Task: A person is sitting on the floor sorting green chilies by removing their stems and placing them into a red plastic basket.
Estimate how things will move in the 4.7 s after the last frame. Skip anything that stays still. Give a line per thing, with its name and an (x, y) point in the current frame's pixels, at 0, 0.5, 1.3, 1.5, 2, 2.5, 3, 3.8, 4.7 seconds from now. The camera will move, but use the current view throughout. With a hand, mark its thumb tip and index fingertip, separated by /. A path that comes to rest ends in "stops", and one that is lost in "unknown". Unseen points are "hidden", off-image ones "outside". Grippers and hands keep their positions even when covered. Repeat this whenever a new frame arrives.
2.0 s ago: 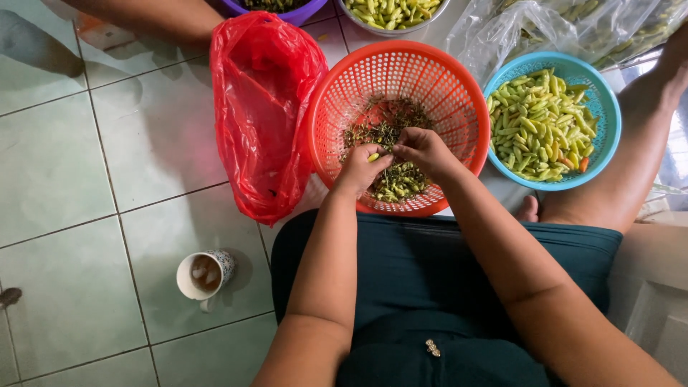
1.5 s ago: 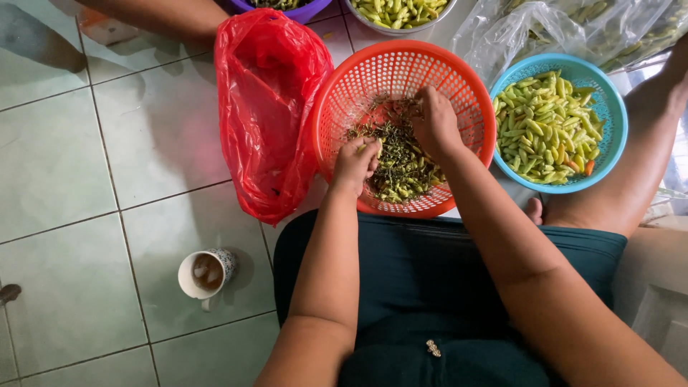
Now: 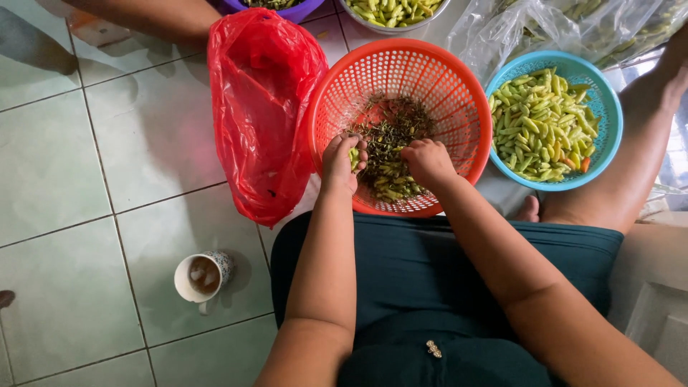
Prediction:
handful of green chilies: (354, 158) (355, 159) (359, 162) (368, 158) (364, 154) (351, 155) (364, 150) (364, 149) (355, 141)
left hand: (355, 137)/(356, 136) (357, 139)/(358, 138) (368, 142)/(369, 142) (387, 154)/(383, 156) (390, 159)/(382, 152) (353, 135)/(352, 130) (383, 146)/(377, 143) (377, 153)/(373, 148) (369, 140)/(365, 136)
right hand: (408, 164)/(405, 161) (402, 174)/(402, 167) (392, 187)/(387, 183) (399, 168)/(396, 166) (391, 145)/(397, 147) (381, 183)/(378, 179) (386, 148)/(389, 148) (392, 160)/(393, 147) (397, 123)/(392, 117)

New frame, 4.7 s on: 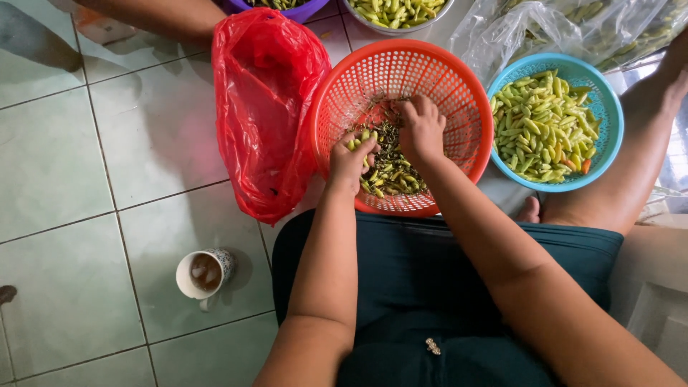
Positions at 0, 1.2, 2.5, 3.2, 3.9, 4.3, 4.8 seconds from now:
handful of green chilies: (360, 141) (373, 152) (380, 150) (456, 114) hidden hidden hidden
left hand: (374, 140)/(370, 135) (390, 156)/(382, 153) (398, 158)/(392, 154) (479, 107)/(472, 104) (338, 132)/(349, 129) (370, 127)/(369, 133) (398, 164)/(398, 158)
right hand: (402, 124)/(398, 118) (397, 138)/(401, 139) (402, 148)/(408, 149) (404, 161)/(411, 159) (415, 175)/(415, 171) (422, 173)/(421, 179) (403, 173)/(405, 162)

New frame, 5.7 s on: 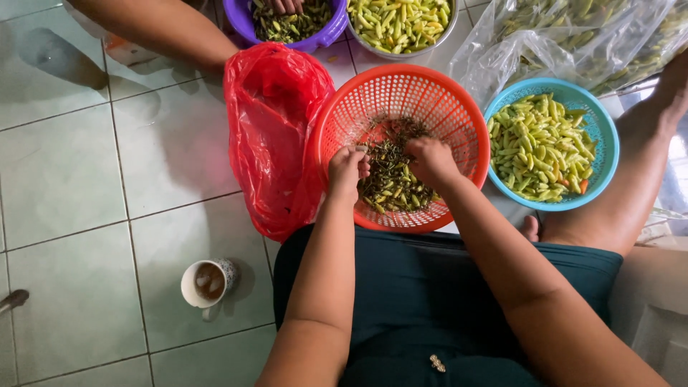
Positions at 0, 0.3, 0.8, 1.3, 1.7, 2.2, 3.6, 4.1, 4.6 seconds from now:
left hand: (361, 152)/(364, 150) (364, 152)/(366, 152) (389, 167)/(387, 158) (390, 167)/(386, 165) (384, 164)/(379, 164) (381, 162)/(374, 164) (372, 174)/(361, 140) (368, 171)/(363, 134) (368, 147)/(373, 150)
right hand: (410, 164)/(408, 152) (404, 180)/(403, 175) (393, 166)/(396, 165) (392, 157)/(395, 161) (388, 157)/(391, 162) (400, 151)/(404, 140) (398, 164)/(398, 154) (400, 160)/(397, 153) (398, 156)/(401, 153)

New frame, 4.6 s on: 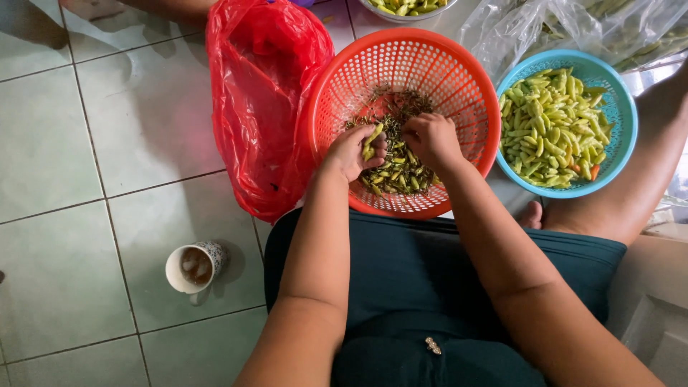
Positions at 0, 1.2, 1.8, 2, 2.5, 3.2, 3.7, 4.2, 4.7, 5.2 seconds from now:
handful of green chilies: (372, 142) (369, 132) (359, 126) (363, 136) hidden hidden (364, 140) (377, 142) (372, 142) (372, 148)
left hand: (372, 123)/(377, 127) (386, 135)/(384, 132) (372, 125)/(372, 125) (365, 122)/(367, 119) (387, 133)/(382, 142) (383, 125)/(377, 132) (367, 123)/(368, 120) (398, 142)/(391, 143) (374, 128)/(379, 121) (383, 144)/(387, 136)
right hand: (404, 134)/(407, 132) (394, 141)/(396, 134) (410, 118)/(417, 103) (385, 174)/(393, 169) (396, 163)/(395, 156) (395, 125)/(402, 131) (411, 155)/(415, 151) (406, 150)/(405, 145) (411, 145)/(417, 143) (417, 162)/(423, 153)

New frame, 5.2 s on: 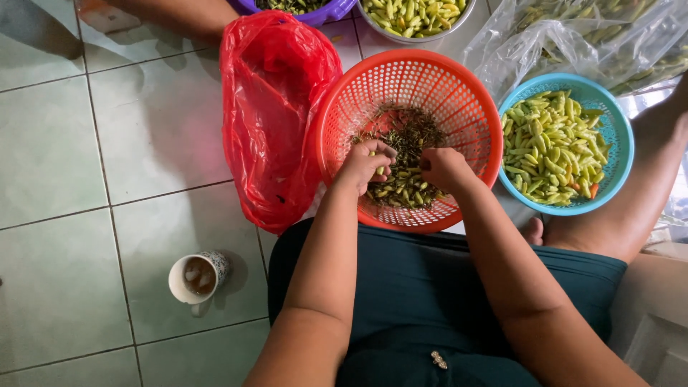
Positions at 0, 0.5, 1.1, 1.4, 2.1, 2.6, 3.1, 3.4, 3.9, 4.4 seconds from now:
left hand: (389, 160)/(392, 152) (401, 162)/(399, 159) (384, 144)/(384, 139) (385, 142)/(384, 140) (397, 153)/(394, 149) (400, 163)/(398, 160) (386, 146)/(388, 146) (383, 146)/(384, 143) (398, 163)/(393, 160) (398, 170)/(392, 166)
right hand: (421, 178)/(427, 169) (410, 168)/(414, 167) (407, 174)/(406, 172) (407, 182)/(410, 174) (404, 151)/(408, 150) (401, 155)/(404, 152) (416, 152)/(413, 136) (385, 189)/(383, 181) (406, 160)/(408, 155) (402, 163)/(408, 166)

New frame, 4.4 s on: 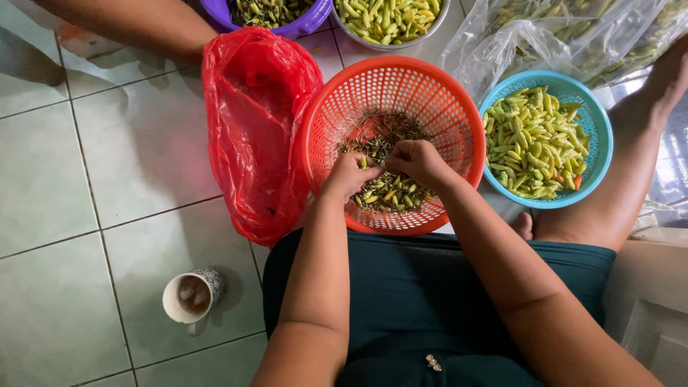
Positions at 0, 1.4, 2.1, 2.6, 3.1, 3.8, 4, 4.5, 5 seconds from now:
handful of green chilies: (363, 163) (337, 153) (447, 133) hidden hidden hidden hidden hidden hidden
left hand: (383, 170)/(377, 166) (324, 128)/(342, 132) (430, 98)/(454, 106) (342, 108)/(365, 105) (319, 129)/(335, 129) (326, 130)/(340, 130) (330, 131)/(342, 132) (381, 166)/(377, 165) (371, 159)/(372, 158)
right hand: (386, 163)/(393, 166) (378, 139)/(375, 133) (534, 158)/(529, 154) (462, 163)/(461, 159) (373, 185)/(367, 183) (377, 196)/(377, 190) (381, 194)/(376, 187) (385, 165)/(387, 159) (382, 147)/(386, 147)

